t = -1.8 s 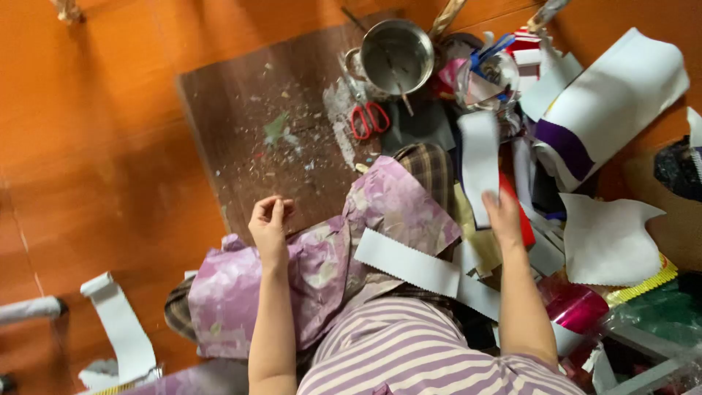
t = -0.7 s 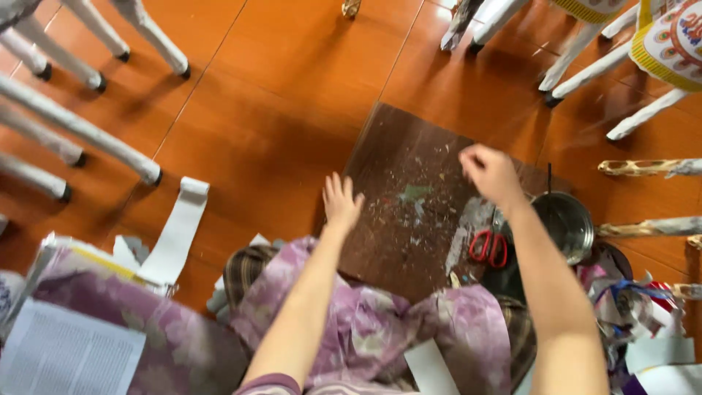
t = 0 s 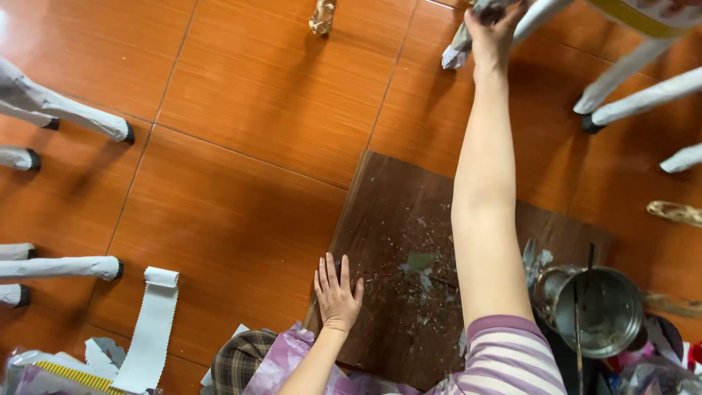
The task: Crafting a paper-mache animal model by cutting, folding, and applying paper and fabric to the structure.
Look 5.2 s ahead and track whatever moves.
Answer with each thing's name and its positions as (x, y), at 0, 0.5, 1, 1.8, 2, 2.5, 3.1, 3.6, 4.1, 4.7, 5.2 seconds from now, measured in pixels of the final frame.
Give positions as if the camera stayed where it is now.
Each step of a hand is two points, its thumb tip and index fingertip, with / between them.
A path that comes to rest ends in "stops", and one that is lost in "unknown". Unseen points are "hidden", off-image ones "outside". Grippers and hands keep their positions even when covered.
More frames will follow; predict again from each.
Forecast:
paper-mache animal on bamboo frame: (474, 22) (502, 54) (456, 239) (436, 242) (432, 243) (413, 270) (489, 266) (410, 253) (382, 221) (397, 257) (416, 265)
black sheet: outside outside outside outside outside outside outside outside outside outside (566, 365)
left hand: (361, 279)/(343, 255) (365, 280)/(349, 256) (354, 346)/(326, 325) (359, 352)/(338, 332) (359, 350)/(336, 332) (359, 373)/(348, 353) (333, 373)/(329, 378) (387, 350)/(378, 323) (394, 356)/(383, 335) (364, 388)/(360, 393) outside/(375, 383)
right hand: (467, 11)/outside (429, 143)/(444, 135) (486, 342)/(472, 327) (478, 347)/(495, 332) (485, 354)/(499, 340) outside/(501, 366) (453, 379)/(466, 363) (430, 376)/(423, 375) outside outside outside

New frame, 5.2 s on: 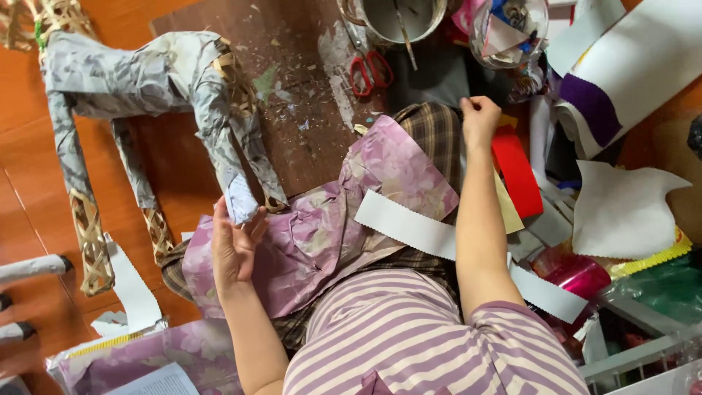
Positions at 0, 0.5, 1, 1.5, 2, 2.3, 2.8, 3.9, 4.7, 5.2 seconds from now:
paper-mache animal on bamboo frame: (137, 79) (155, 82) stops
black sheet: (439, 79) (468, 74) (376, 165) (373, 176) (346, 213) (326, 217) (276, 232) (266, 254) (268, 273) (271, 272)
red-handled scissors: (367, 64) (367, 64) (367, 64) (367, 64) (367, 64) (367, 64) (373, 53) (376, 230) (381, 242) (383, 240)
left hand: (221, 223)/(222, 197) (198, 243)/(195, 243) (395, 238)/(386, 204) (374, 220)/(368, 207) (338, 219)/(332, 223) (305, 227)/(297, 222) (199, 236)/(205, 232) (201, 256)/(206, 254) (238, 266)/(230, 263) (261, 258)/(208, 223)
right hand: (463, 100)/(467, 99) (505, 86)/(500, 102) (441, 163)/(448, 168) (366, 226)/(363, 214) (370, 194)/(368, 190) (353, 134)/(346, 141) (368, 68)/(377, 32) (391, 278)/(362, 245) (371, 294)/(382, 272) (370, 289)/(373, 270)

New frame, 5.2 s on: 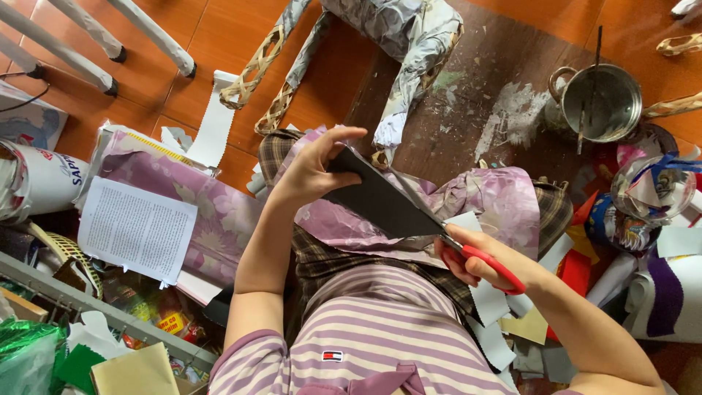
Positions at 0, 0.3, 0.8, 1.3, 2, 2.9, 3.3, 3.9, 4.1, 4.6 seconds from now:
black sheet: (382, 200) (383, 208) (393, 221) (399, 205) (439, 171) (572, 176) (547, 163) stops
red-handled scissors: (466, 250) (460, 254) (451, 247) (481, 148) (461, 117) stops
left hand: (364, 186)/(364, 130) (370, 192)/(371, 172) (388, 201)/(375, 192) (382, 191)/(383, 179) (386, 155)/(384, 151) (158, 199)/(157, 199) (196, 222)/(183, 214) (175, 222)/(177, 223) (175, 228)/(177, 229) (238, 180)/(229, 171)
right hand: (472, 267)/(447, 263) (462, 269)/(440, 265) (442, 252)/(420, 238) (473, 156)/(465, 158) (456, 200)/(473, 177) (625, 203)/(635, 193) (620, 178)/(623, 169) (590, 159)/(589, 157) (590, 159)/(592, 157) (569, 134)/(568, 129)

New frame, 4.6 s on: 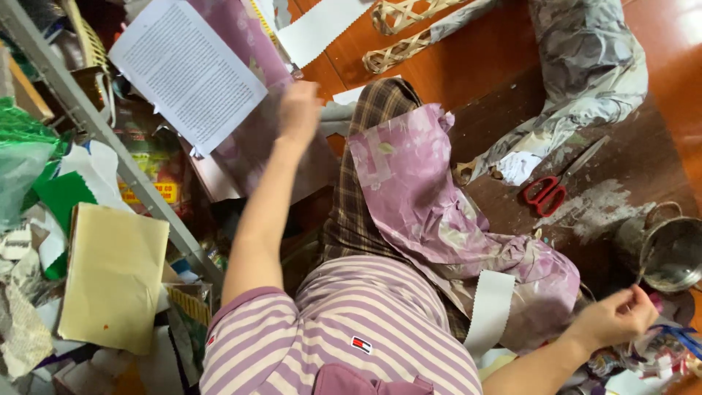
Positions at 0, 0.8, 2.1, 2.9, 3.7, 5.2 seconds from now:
red-handled scissors: (553, 187) (553, 187) (553, 187) (553, 187) (553, 187) (426, 281)
white lined paper sheet: hidden (329, 82) (473, 207) (456, 194) (443, 188) (484, 184)
left hand: (315, 98)/(314, 83) (318, 77)/(311, 72) (439, 217)/(438, 222) (393, 150)/(399, 146) (398, 161)/(395, 159) (438, 176)/(438, 164)
right hand: (629, 292)/(632, 288) (504, 235)/(506, 229) (416, 215)/(447, 206) (497, 233)/(496, 236) (495, 223)/(490, 230) (409, 283)/(414, 260)

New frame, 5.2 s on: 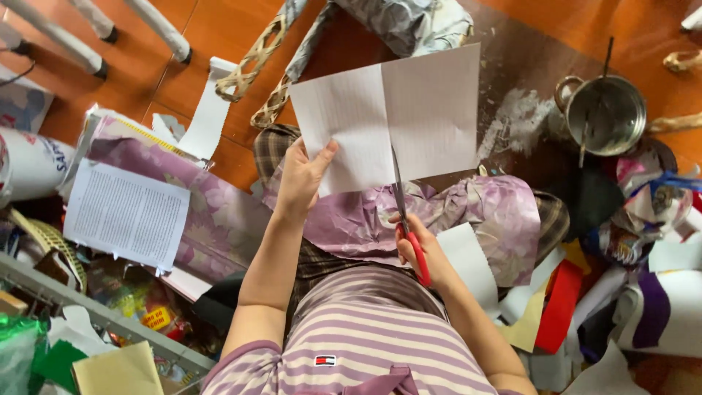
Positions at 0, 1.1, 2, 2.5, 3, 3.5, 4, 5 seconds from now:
red-handled scissors: (408, 230) (415, 234) (521, 140) (512, 142) stops
white lined paper sheet: (378, 123) (384, 173) (377, 150) (367, 149) (346, 180) (340, 184) (353, 201) (378, 234)
left hand: (340, 142)/(336, 134) (372, 177)/(367, 180) (370, 159)/(369, 164) (359, 158)/(364, 165) (332, 186)/(340, 182) (318, 181)/(334, 179) (330, 202)/(339, 199) (378, 208)/(390, 192)
right hand: (398, 241)/(391, 221) (414, 231)/(396, 216) (517, 151)/(531, 131) (394, 195)/(397, 189) (355, 225)/(352, 226) outside (381, 205)/(389, 200) (395, 210)/(389, 204)

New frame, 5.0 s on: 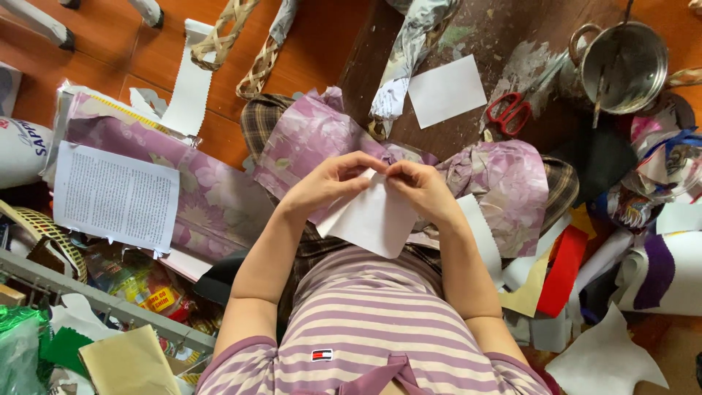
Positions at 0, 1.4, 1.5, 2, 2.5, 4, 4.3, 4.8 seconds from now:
white lined paper sheet: (373, 214) (377, 205) (393, 208) (411, 180) (434, 134) (376, 146) (378, 132) (388, 124)
white paper piece: hidden hidden hidden (277, 186) (255, 97) (246, 107) stops
left hand: (371, 187)/(383, 169) (365, 166)/(375, 165) (356, 170)/(355, 166) (285, 150)/(281, 157) (257, 111)/(246, 99) (357, 138)/(370, 137) (364, 122)/(383, 123) (393, 133)/(385, 123)
right hand: (390, 187)/(384, 181) (397, 173)/(388, 164) (402, 180)/(404, 180) (425, 153)/(426, 158) (451, 112)/(468, 106) (398, 140)/(419, 104) (391, 174)/(389, 149) (410, 115)/(413, 120)

